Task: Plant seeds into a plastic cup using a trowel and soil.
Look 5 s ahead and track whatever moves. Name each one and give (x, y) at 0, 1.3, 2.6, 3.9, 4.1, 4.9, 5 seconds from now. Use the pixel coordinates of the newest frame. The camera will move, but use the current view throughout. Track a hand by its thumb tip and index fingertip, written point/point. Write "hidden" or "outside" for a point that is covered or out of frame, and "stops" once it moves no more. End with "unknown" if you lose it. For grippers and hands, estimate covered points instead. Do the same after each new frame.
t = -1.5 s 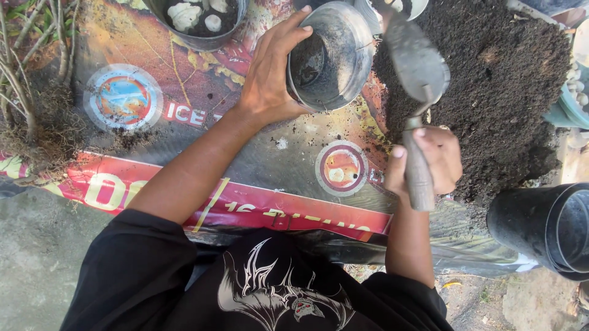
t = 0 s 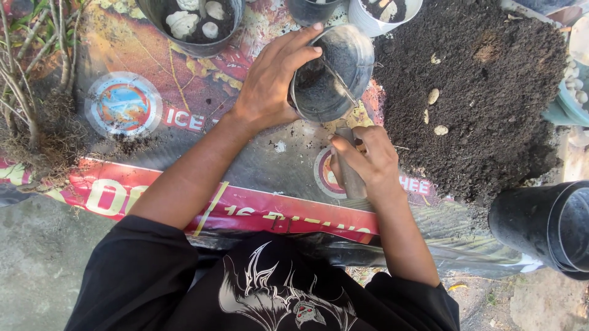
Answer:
metal trowel with wooden handle: (348, 120) (348, 120) (353, 115) (338, 121) (336, 125) (346, 125) (347, 123)
left hand: (325, 97)/(316, 49) (323, 97)/(314, 50) (318, 98)/(315, 55) (319, 99)/(316, 56) (320, 98)/(314, 53) (307, 89)/(317, 61) (307, 89)/(319, 62)

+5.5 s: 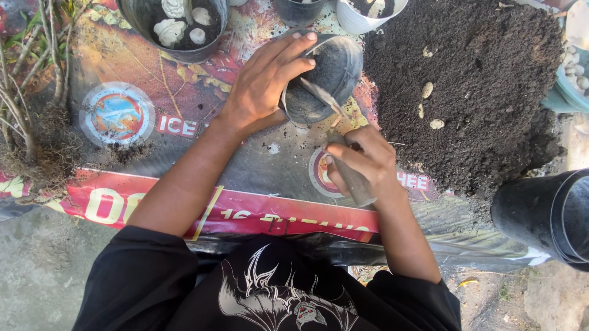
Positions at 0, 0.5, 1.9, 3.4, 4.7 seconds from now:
metal trowel with wooden handle: (334, 126) (333, 124) (340, 120) (330, 112) (336, 104)
left hand: (298, 91)/(307, 61) (302, 84)/(305, 57) (301, 88)/(313, 64) (315, 89)/(302, 54) (319, 94)/(296, 47)
right hand: (329, 164)/(330, 148) (326, 166)/(326, 148) (330, 161)/(329, 144) (319, 155)/(320, 139) (322, 131)/(327, 120)

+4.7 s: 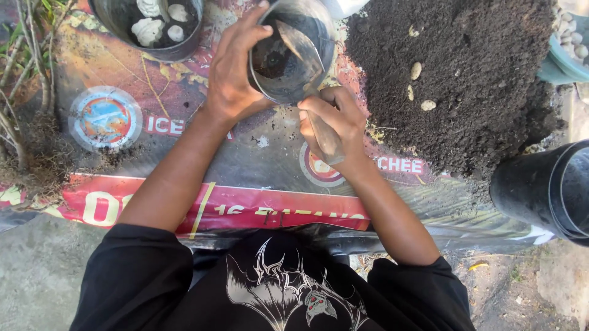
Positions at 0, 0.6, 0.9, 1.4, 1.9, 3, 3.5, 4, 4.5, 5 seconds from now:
metal trowel with wooden handle: (312, 85) (305, 85) (301, 83) (302, 90) (309, 85) (319, 85) (317, 81) (323, 88) (301, 101) (305, 94)
left hand: (297, 78)/(263, 28) (298, 80)/(263, 24) (292, 75)/(268, 24) (299, 74)/(262, 21) (293, 71)/(267, 27) (294, 77)/(265, 25) (292, 81)/(267, 23) (286, 86)/(270, 27) (287, 75)/(261, 18) (291, 77)/(272, 28)
right hand: (302, 114)/(304, 102) (297, 116)/(295, 107) (295, 121)/(291, 109) (295, 140)/(290, 120) (303, 126)/(298, 109) (305, 126)/(314, 106) (302, 120)/(308, 102) (314, 126)/(313, 113) (300, 131)/(295, 120) (299, 128)/(296, 118)

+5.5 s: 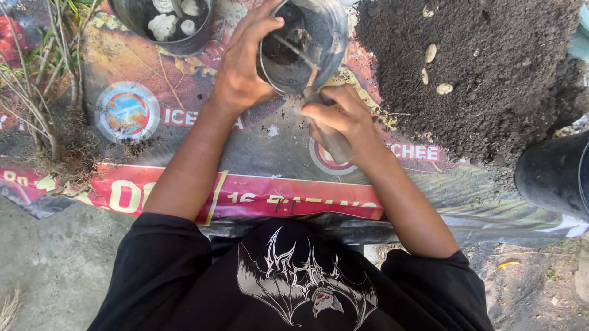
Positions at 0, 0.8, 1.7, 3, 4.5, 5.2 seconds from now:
metal trowel with wooden handle: (310, 86) (311, 88) (304, 95) (328, 78) (337, 81) (336, 84)
left hand: (301, 69)/(276, 19) (297, 69)/(271, 18) (301, 70)/(276, 23) (301, 73)/(276, 23) (301, 76)/(284, 33) (301, 100)/(285, 33)
right hand: (312, 125)/(304, 110) (313, 133)/(306, 115) (313, 136)/(299, 123) (325, 121)/(319, 102) (335, 91)/(339, 74) (330, 100)/(332, 78)

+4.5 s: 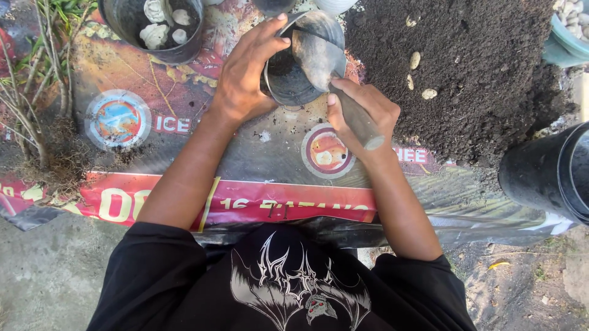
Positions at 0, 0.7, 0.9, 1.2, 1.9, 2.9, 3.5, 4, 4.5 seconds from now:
dusty black plastic pot: (304, 59) (304, 62) (301, 57) (301, 56) (302, 55) (301, 59) (295, 60) (296, 59) (291, 53)
metal trowel with wooden handle: (334, 86) (333, 89) (334, 84) (333, 81) (335, 78) (332, 87) (319, 99) (320, 96) (320, 102)
left hand: (298, 82)/(282, 40) (298, 105)/(284, 41) (290, 105)/(283, 36) (287, 108)/(284, 38) (287, 106)/(286, 37) (291, 103)/(279, 36) (293, 98)/(273, 36) (293, 104)/(273, 37) (285, 108)/(262, 23)
right hand: (332, 96)/(336, 80) (327, 105)/(329, 84) (328, 100)/(329, 85) (328, 93)/(327, 80) (331, 86)/(329, 77) (333, 115)/(327, 105) (327, 126)/(318, 119) (327, 124)/(320, 117) (328, 127)/(321, 123)

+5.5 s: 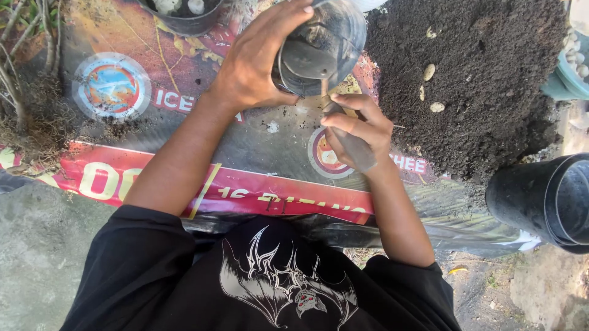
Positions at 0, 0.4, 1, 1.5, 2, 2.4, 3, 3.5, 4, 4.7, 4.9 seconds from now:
metal trowel with wooden handle: (325, 94) (329, 92) (332, 95) (330, 89) (330, 93) (330, 95) (328, 87) (340, 93) (351, 89) (346, 92) (339, 91)
left hand: (299, 94)/(302, 18) (293, 95)/(298, 10) (295, 98)/(299, 11) (293, 92)/(295, 6) (291, 94)/(294, 6) (292, 94)/(294, 6) (298, 93)/(299, 12) (294, 96)/(295, 2) (299, 103)/(306, 17) (297, 100)/(302, 7) (296, 93)/(299, 4)
right hand: (328, 122)/(324, 117) (332, 119)/(331, 114) (334, 123)/(332, 117) (329, 117)/(331, 110) (331, 118)/(333, 113) (332, 120)/(334, 113) (329, 117)/(331, 109) (338, 119)/(344, 112) (344, 112)/(349, 109) (341, 118)/(343, 114) (341, 120)/(339, 114)

